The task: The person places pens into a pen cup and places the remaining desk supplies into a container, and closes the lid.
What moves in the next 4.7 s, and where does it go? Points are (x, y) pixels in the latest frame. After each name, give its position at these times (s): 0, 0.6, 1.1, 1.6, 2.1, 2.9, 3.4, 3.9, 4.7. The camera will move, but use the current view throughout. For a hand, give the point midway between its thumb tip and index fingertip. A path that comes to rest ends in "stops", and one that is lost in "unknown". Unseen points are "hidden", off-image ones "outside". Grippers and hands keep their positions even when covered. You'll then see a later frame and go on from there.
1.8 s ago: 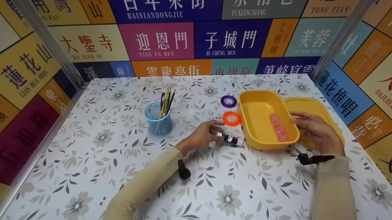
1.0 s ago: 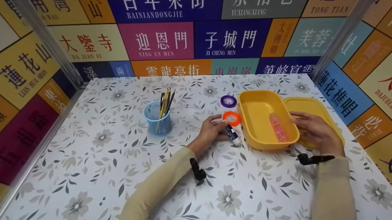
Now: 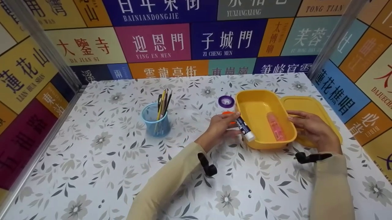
glue stick with dark label: (244, 128) (257, 124) (269, 125) (271, 128) (285, 134) (285, 134) (285, 134) (289, 134) (276, 126)
left hand: (243, 111) (256, 105) (267, 106) (273, 111) (272, 109) (286, 117) (293, 123) (297, 130) (281, 120)

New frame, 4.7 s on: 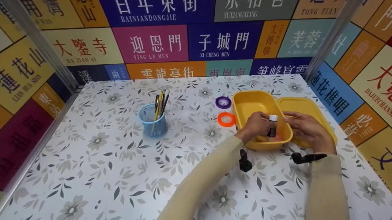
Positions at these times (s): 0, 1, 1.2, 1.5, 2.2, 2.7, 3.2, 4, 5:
left hand: (277, 120) (256, 97) (249, 97) (237, 100) (225, 109) (227, 112) (228, 114) (230, 115) (227, 110)

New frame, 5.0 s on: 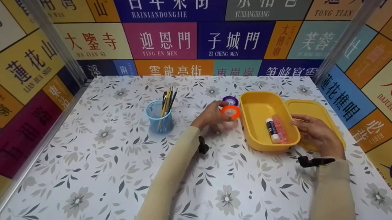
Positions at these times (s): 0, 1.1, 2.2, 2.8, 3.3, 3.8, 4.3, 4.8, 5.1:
orange tape roll: (230, 112) (255, 110) (265, 123) (259, 137) stops
left hand: (234, 110) (260, 107) (269, 121) (268, 116) (256, 109) (245, 102) (239, 100) (236, 99) (235, 98)

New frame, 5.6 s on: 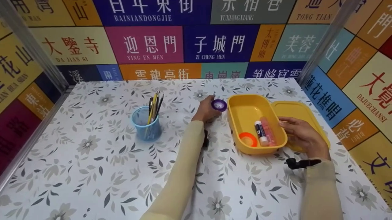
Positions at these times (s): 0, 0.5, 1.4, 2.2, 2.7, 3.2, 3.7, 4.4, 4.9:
purple tape roll: (219, 105) (220, 105) (220, 107) (219, 98) (228, 97) (240, 100) (251, 111) (251, 115) (245, 127)
left hand: (222, 101) (222, 102) (223, 103) (221, 94) (231, 93) (243, 96) (254, 107) (254, 111) (251, 108)

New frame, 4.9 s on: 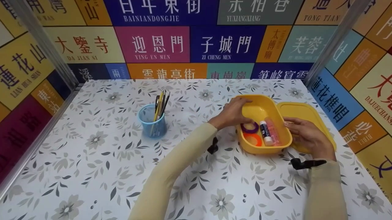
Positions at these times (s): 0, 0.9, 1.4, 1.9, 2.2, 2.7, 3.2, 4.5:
left hand: (256, 108) (242, 100) (237, 105) (242, 113) stops
right hand: (287, 117) (286, 117) (286, 117) (286, 117) (286, 117) (286, 117) (288, 116) (337, 120)

